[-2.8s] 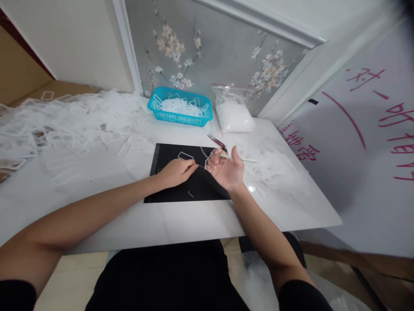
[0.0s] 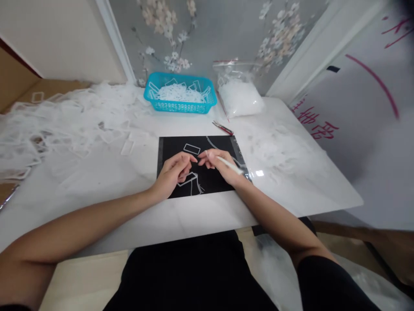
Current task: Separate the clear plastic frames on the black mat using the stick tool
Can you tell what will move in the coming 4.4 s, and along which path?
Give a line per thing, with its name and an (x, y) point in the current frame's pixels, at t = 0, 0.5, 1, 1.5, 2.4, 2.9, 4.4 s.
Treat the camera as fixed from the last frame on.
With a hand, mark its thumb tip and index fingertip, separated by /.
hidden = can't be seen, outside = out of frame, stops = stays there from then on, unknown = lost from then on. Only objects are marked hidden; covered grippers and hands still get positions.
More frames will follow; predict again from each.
white stick tool: (226, 163) (227, 168) (238, 155) (254, 149) (223, 167) (224, 169) (223, 164)
clear rectangular plastic frame: hidden hidden (211, 145) (229, 141) hidden hidden hidden
thin clear plastic edge trim: (189, 181) (193, 160) (203, 164) (204, 153) (197, 162) (196, 163) (197, 167)
left hand: (188, 157)/(194, 163) (202, 173)/(196, 157) (198, 170)/(197, 180) (184, 153)/(188, 164) (198, 169)/(196, 148) (197, 165)/(199, 158) (200, 172)/(194, 178)
right hand: (208, 153)/(201, 160) (204, 158)/(203, 161) (219, 144)/(218, 148) (238, 133)/(239, 135) (203, 160)/(203, 161) stops

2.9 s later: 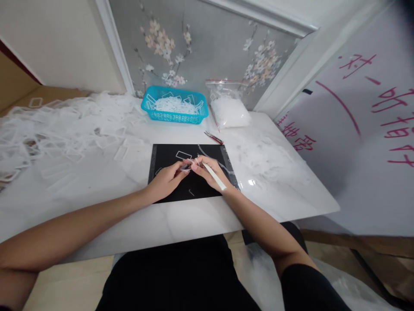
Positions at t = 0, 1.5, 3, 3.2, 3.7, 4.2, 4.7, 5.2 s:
white stick tool: (212, 175) (211, 170) (224, 158) (222, 158) (217, 162) stops
clear rectangular plastic frame: hidden hidden (202, 161) (201, 163) (200, 169) (201, 172) stops
thin clear plastic edge trim: (187, 168) (188, 172) (190, 168) (191, 170) (191, 174) (192, 174) (191, 174) (194, 183)
left hand: (188, 171)/(190, 164) (190, 178)/(185, 183) (185, 169)/(188, 174) (186, 171)/(188, 176) (186, 170)/(188, 175) (188, 172)/(187, 179) (186, 171)/(185, 180) (192, 185)/(188, 195)
right hand: (192, 166)/(194, 169) (193, 164)/(193, 168) (207, 151)/(207, 154) (205, 153)/(204, 156) (198, 160)/(198, 165) (196, 162)/(197, 167) stops

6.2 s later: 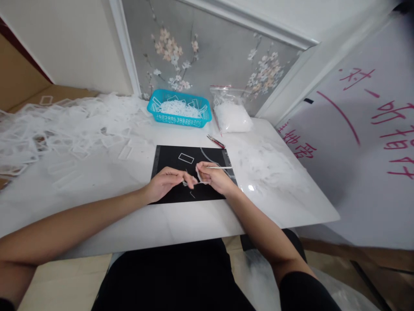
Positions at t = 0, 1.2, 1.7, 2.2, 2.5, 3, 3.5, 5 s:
white stick tool: (217, 168) (215, 172) (212, 173) (212, 174) (212, 174) (212, 173) (212, 173) (218, 168)
thin clear plastic edge trim: (192, 181) (187, 174) stops
left hand: (186, 178)/(181, 191) (186, 171)/(181, 181) (191, 191)/(189, 193) (193, 195)/(189, 196) (194, 196)/(189, 196) (194, 196)/(189, 195) (194, 197)/(189, 195) (183, 166)/(176, 176)

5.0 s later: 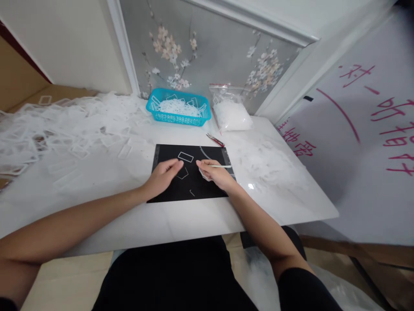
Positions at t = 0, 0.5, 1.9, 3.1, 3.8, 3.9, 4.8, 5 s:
clear rectangular plastic frame: (186, 157) (186, 157) (191, 158) (196, 166) (200, 168) (200, 168) (197, 172) (197, 173)
clear rectangular plastic frame: (204, 175) (198, 174) (207, 170) (204, 165) (206, 168) (206, 168) (202, 173) (202, 173)
left hand: (182, 165)/(175, 175) (186, 175)/(183, 177) (188, 159)/(187, 158) (195, 163)/(189, 171) (197, 170)/(189, 173) (197, 174)/(190, 176) (195, 178)/(191, 177) (195, 180)/(190, 179)
right hand: (197, 161)/(207, 171) (200, 159)/(205, 170) (206, 153)/(206, 161) (201, 163)/(210, 162) (204, 158)/(211, 162) (206, 156)/(213, 161) (199, 162)/(207, 168) (198, 164)/(206, 169)

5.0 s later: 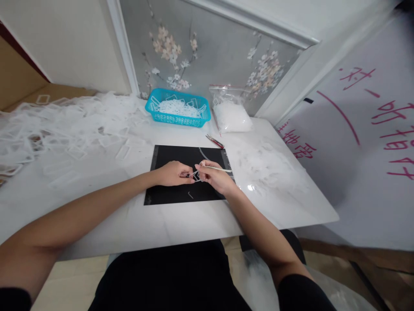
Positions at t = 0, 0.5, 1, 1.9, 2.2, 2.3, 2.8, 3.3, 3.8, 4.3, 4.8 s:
white stick tool: (217, 168) (216, 170) (219, 164) (244, 160) (258, 154) (260, 153) (262, 155) (262, 164) (238, 155) (231, 150) (208, 119)
clear rectangular plastic frame: (196, 175) (195, 177) (211, 178) (223, 160) (242, 160) (242, 157) (243, 160) (253, 177) (217, 161) (203, 150) (166, 120)
clear rectangular plastic frame: (201, 175) (200, 176) (210, 176) (223, 160) (242, 160) (242, 157) (243, 160) (253, 177) (217, 161) (205, 149) (170, 119)
thin clear plastic edge trim: (181, 174) (181, 174) (181, 174) (181, 158) (205, 149) (207, 151) (200, 175) hidden hidden hidden hidden
long curved clear plastic strip: (204, 155) (204, 155) (204, 155) (204, 155) (222, 161) (223, 163) (219, 171) hidden hidden hidden hidden
small bent plastic scrap: (190, 195) (190, 195) (190, 195) (190, 195) (190, 195) (190, 195) (199, 189) hidden hidden hidden hidden
left hand: (194, 182)/(189, 181) (193, 182)/(189, 180) (188, 166)/(187, 162) (189, 193)/(192, 167) (210, 176)/(213, 159) (212, 173)/(213, 162) (200, 180)/(206, 172) (213, 171)/(216, 174) (265, 133)/(258, 135) (201, 150)/(201, 148) (166, 120)/(167, 128)
right hand: (197, 166)/(206, 171) (196, 167)/(205, 172) (203, 159)/(214, 169) (227, 147)/(230, 159) (242, 140)/(246, 157) (245, 139)/(248, 155) (246, 140)/(250, 156) (250, 173)/(249, 174) (224, 152)/(223, 159) (212, 146)/(211, 149) (174, 115)/(180, 122)

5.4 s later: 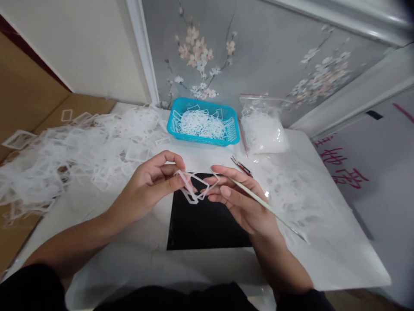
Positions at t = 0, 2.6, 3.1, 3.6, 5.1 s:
white stick tool: (262, 204) (244, 194) (243, 192) (123, 188) (266, 210)
sheet of joined clear plastic frames: hidden outside outside hidden (221, 190)
left hand: (187, 176)/(184, 169) (38, 105)/(20, 57) outside outside (195, 200)/(199, 191)
right hand: (221, 189)/(215, 168) (251, 180)/(239, 168) (229, 182)/(230, 165) (48, 198)/(71, 144) (253, 193)/(257, 186)

